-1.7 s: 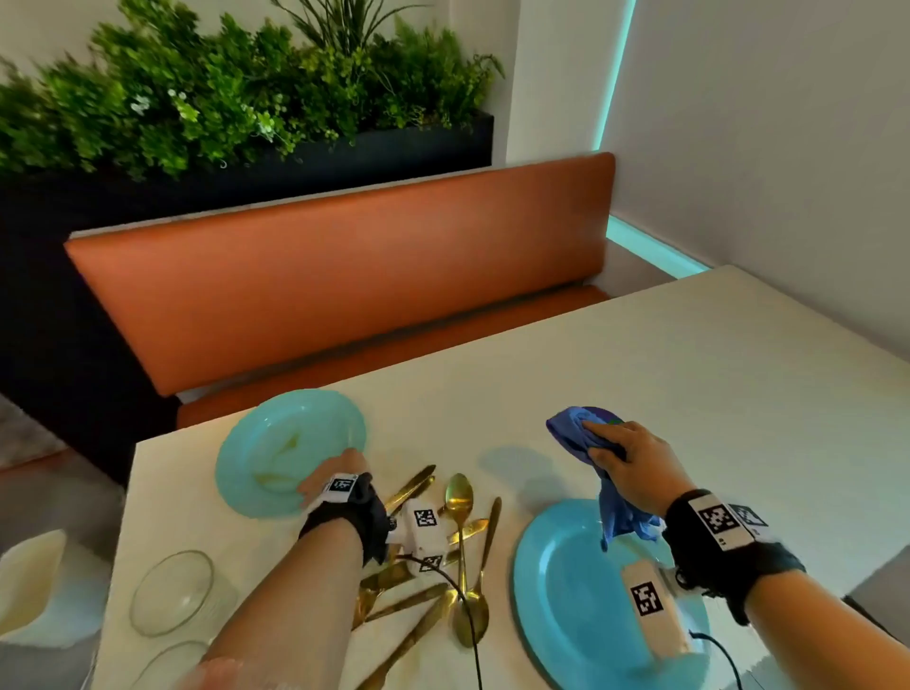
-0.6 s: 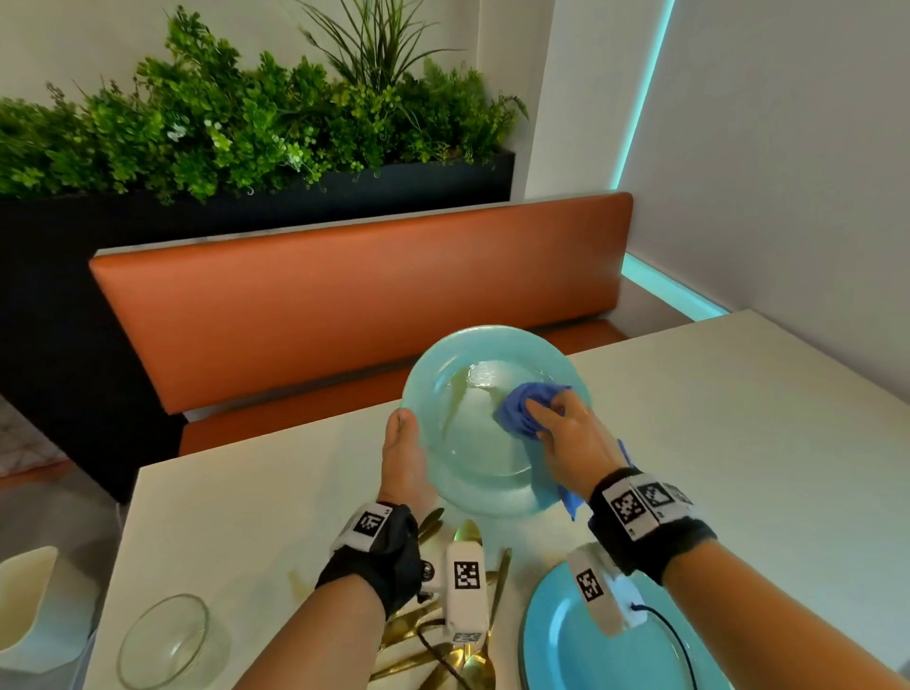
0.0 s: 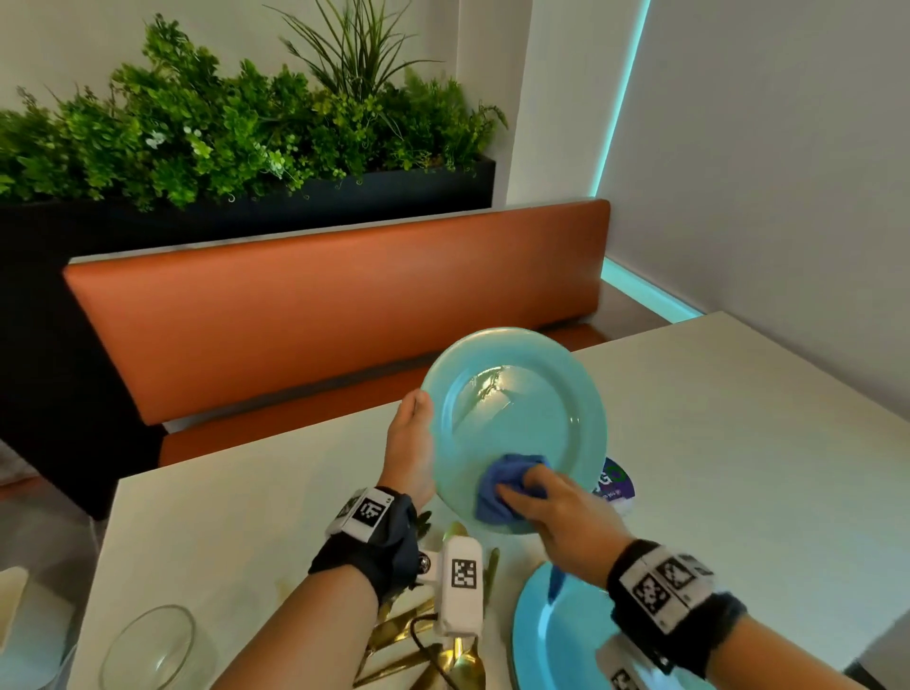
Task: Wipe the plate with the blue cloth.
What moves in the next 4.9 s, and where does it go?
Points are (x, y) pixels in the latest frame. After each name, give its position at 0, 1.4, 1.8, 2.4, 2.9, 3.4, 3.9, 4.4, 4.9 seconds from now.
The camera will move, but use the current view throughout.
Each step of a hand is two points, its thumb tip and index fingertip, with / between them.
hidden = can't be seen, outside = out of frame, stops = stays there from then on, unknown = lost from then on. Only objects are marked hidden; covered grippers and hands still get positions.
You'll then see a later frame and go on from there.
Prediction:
light blue plate: (513, 428) (547, 453) (552, 454) (569, 456) (607, 482) (582, 478) (622, 529) (616, 635) (620, 677)
blue cloth: (512, 491) (600, 446) (575, 503) (516, 501) (575, 399) (527, 548) (570, 503) (679, 544) (672, 610)
left hand: (428, 392)/(450, 402) (465, 396)/(488, 406) (467, 397)/(489, 407) (474, 414)/(500, 423) (509, 434)/(535, 437) (483, 441)/(505, 457) (531, 469)/(541, 490) (541, 578)/(547, 573) (566, 629)/(515, 613)
right hand: (543, 534)/(505, 508) (615, 478)/(590, 456) (605, 540)/(561, 501) (524, 570)/(487, 519) (571, 435)/(554, 387) (555, 604)/(507, 569) (582, 552)/(545, 512) (701, 564)/(670, 527) (681, 619)/(652, 571)

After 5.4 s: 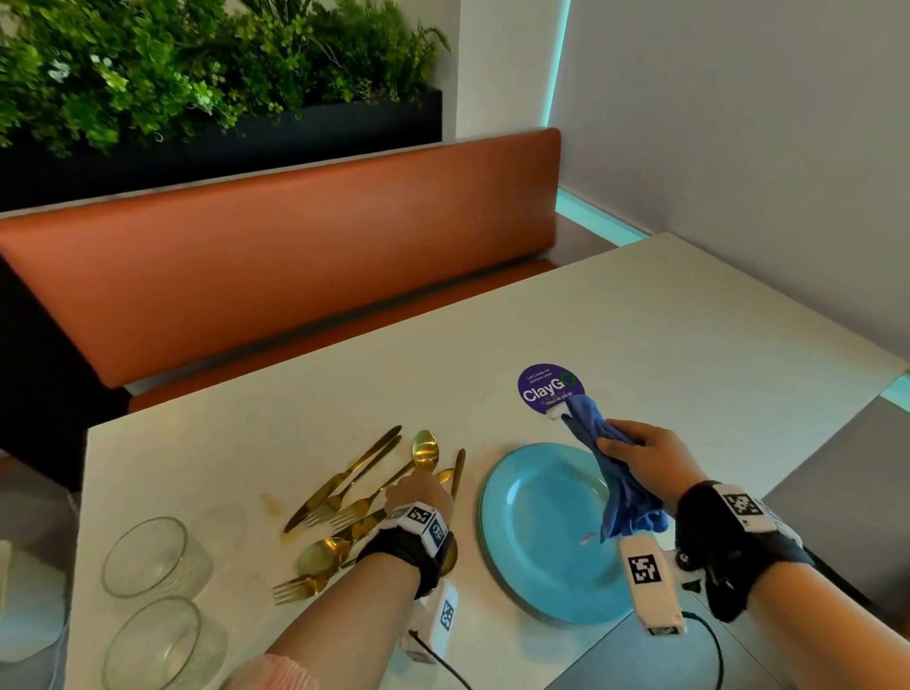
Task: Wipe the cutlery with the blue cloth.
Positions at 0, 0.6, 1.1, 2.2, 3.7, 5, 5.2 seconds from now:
blue cloth: (611, 467) (555, 440) (460, 398) (434, 380) (395, 392) (453, 419) (458, 422)
small gold spoon: (425, 467) (423, 456) (438, 410) (402, 413) (378, 338) (299, 390) (308, 390)
left hand: (433, 480)/(419, 481) (421, 488)/(412, 491) (439, 421)/(441, 427) (405, 415)/(411, 425) (376, 410)/(377, 422) (296, 400)/(290, 400) (296, 397)/(296, 404)
right hand: (603, 442)/(593, 431) (552, 417)/(544, 425) (469, 368)/(454, 376) (421, 345)/(434, 363) (371, 362)/(382, 384) (427, 404)/(441, 413) (433, 405)/(451, 417)

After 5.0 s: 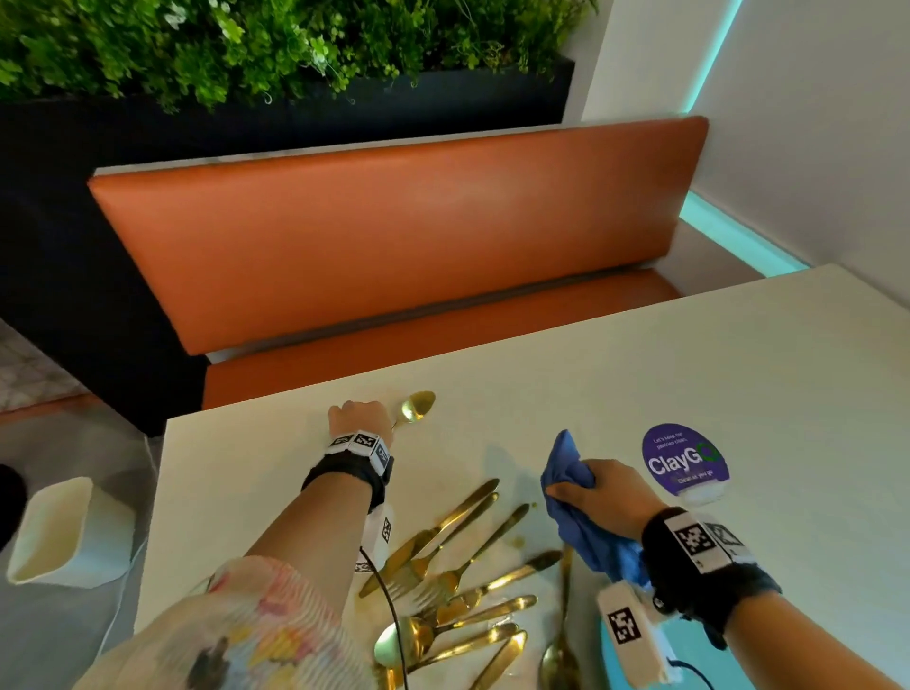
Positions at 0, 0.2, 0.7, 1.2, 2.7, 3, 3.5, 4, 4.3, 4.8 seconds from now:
blue cloth: (583, 509) (588, 513) (606, 525) (626, 562) (672, 488) (643, 495) (623, 448) (598, 521) (570, 528) (581, 514)
gold fork: (442, 543) (442, 543) (466, 525) (474, 517) (583, 497) (580, 463) (649, 439) (604, 442) (547, 438) (419, 395)
left hand: (383, 426)/(375, 424) (382, 421)/(380, 427) (461, 538)/(447, 514) (475, 509)/(463, 497) (520, 474)/(520, 485) (535, 486)/(546, 496) (592, 510)/(596, 497) (552, 482)/(541, 479) (548, 432)/(547, 437) (429, 389)/(419, 402)
right hand: (551, 482)/(565, 495) (559, 485)/(577, 501) (569, 485)/(590, 513) (596, 506)/(602, 544) (636, 471)/(652, 476) (648, 419)/(623, 452) (604, 399)/(598, 427) (569, 474)/(586, 517) (539, 487)/(566, 529) (542, 479)/(566, 506)

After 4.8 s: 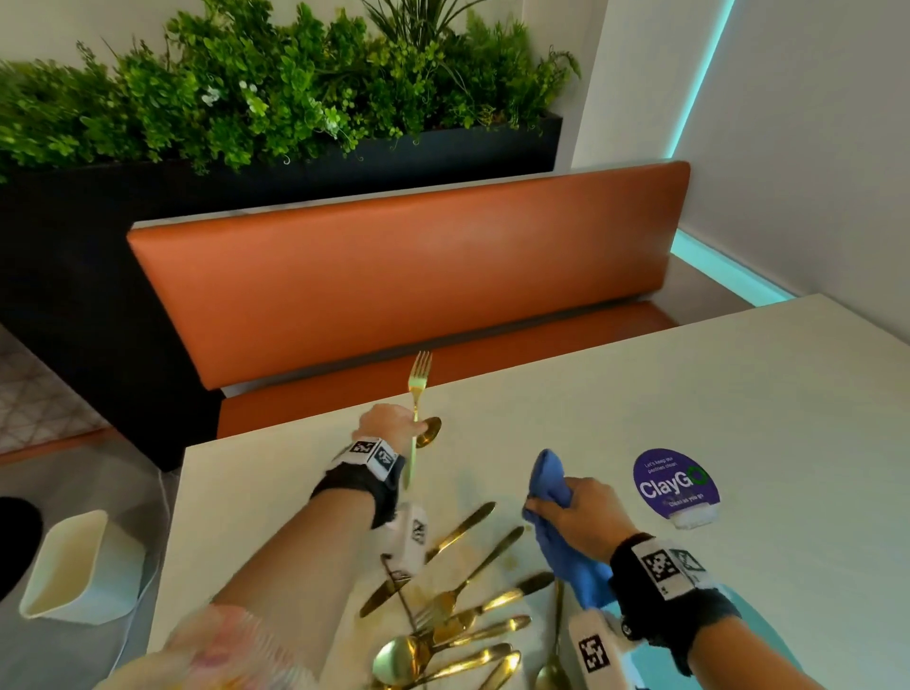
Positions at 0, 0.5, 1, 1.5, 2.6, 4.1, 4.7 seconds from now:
blue cloth: (564, 529) (612, 499) (623, 519) (691, 586) (548, 532) (556, 497) (545, 556)
gold fork: (415, 420) (393, 448) stops
gold spoon: (555, 640) (555, 640) (555, 640) (555, 648) (517, 536) (541, 479) (523, 486)
left hand: (426, 415)/(417, 428) (385, 452)/(375, 455) (471, 499)/(472, 490) (573, 626)/(576, 616) (519, 528)/(520, 547) (511, 549)/(517, 581) (495, 495)/(493, 496)
right hand: (529, 496)/(550, 520) (586, 462)/(611, 491) (596, 473)/(612, 505) (694, 555)/(690, 552) (568, 481)/(544, 482) (539, 448)/(547, 475) (506, 525)/(523, 541)

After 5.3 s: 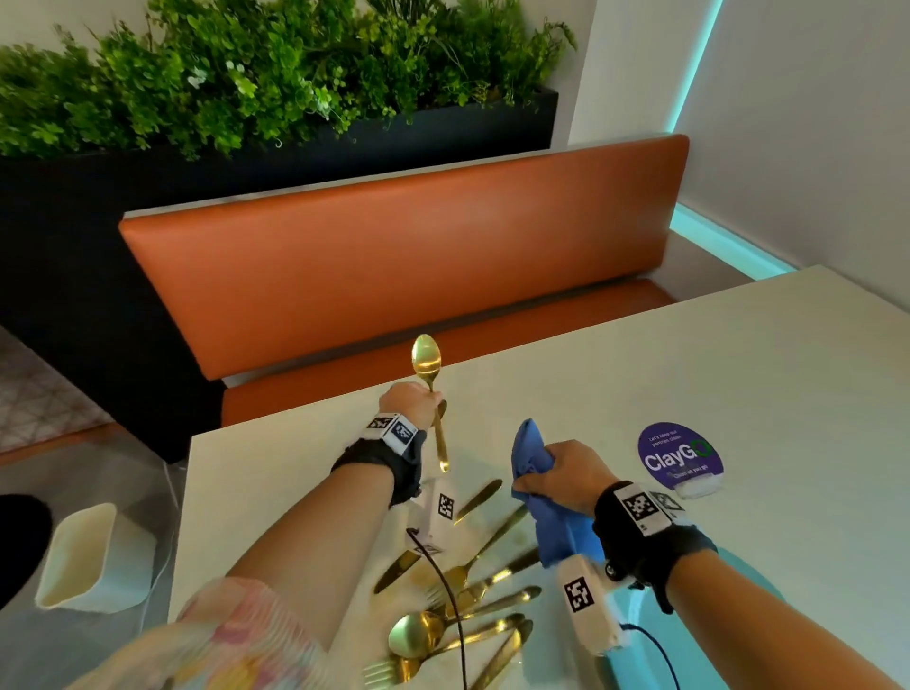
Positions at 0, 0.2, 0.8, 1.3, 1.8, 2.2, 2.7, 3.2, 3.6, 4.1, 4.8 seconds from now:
blue cloth: (549, 498) (584, 485) (624, 503) (661, 558) (686, 605) (580, 566) (555, 572) (613, 546) (658, 496) (590, 486) (576, 452)
gold spoon: (434, 398) (401, 425) (398, 439) stops
gold fork: (475, 558) (475, 558) (475, 558) (484, 552) (500, 537) (533, 505) (542, 490) (544, 483) (554, 497) (567, 451) (593, 442)
left hand: (441, 391)/(430, 410) (406, 424)/(396, 424) (474, 488)/(465, 475) (478, 547)/(475, 536) (495, 535)/(488, 534) (538, 504)/(537, 496) (537, 493)/(549, 490) (541, 464)/(491, 430) (510, 491)/(506, 491) (551, 490)/(560, 504) (568, 499)/(575, 512)
right hand: (512, 482)/(536, 482) (550, 465)/(576, 470) (589, 466)/(614, 483) (618, 517)/(649, 538) (636, 560)/(662, 572) (560, 501)/(557, 525) (517, 534)/(534, 553) (576, 532)/(592, 538) (620, 485)/(640, 495) (629, 449)/(593, 446) (578, 430)/(567, 437)

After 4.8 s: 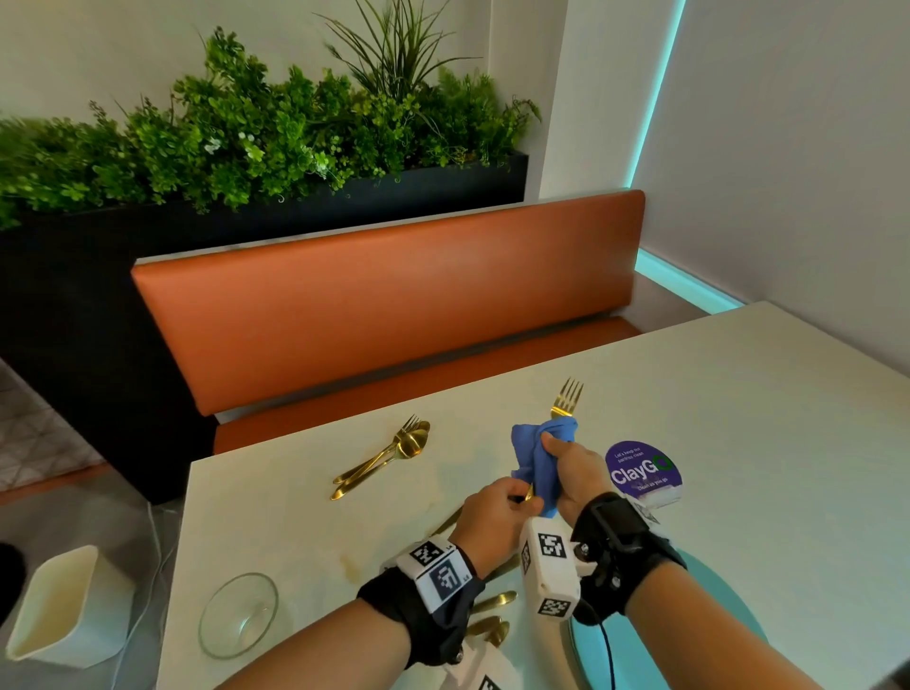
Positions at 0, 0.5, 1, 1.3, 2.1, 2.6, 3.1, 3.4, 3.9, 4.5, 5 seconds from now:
blue cloth: (540, 458) (536, 502) (500, 504) (528, 497) (580, 502) (604, 550) (593, 585) (537, 569) (568, 512) (528, 569) (506, 558)
gold fork: (552, 445) (531, 434) (476, 446) (414, 417) (372, 457) stops
gold spoon: (466, 610) (466, 610) (466, 610) (466, 610) (466, 610) (458, 610) (477, 580) (523, 552) (508, 520) (514, 497) (505, 486)
left hand: (532, 496)/(539, 507) (523, 509)/(523, 528) (483, 438)/(478, 455) (420, 408)/(415, 420) (437, 487)/(436, 484) (447, 609)/(446, 597) (482, 571)/(481, 552) (510, 542)/(516, 541) (513, 498)/(507, 495) (517, 478)/(514, 477) (509, 467)/(504, 470)
right hand: (542, 438)/(533, 446) (521, 473)/(531, 489) (486, 481)/(503, 495) (514, 477)/(528, 488) (566, 473)/(571, 493) (591, 513)/(593, 538) (584, 536)/(584, 568) (517, 528)/(528, 550) (553, 470)/(553, 491) (497, 515)/(507, 543) (496, 509)/(514, 540)

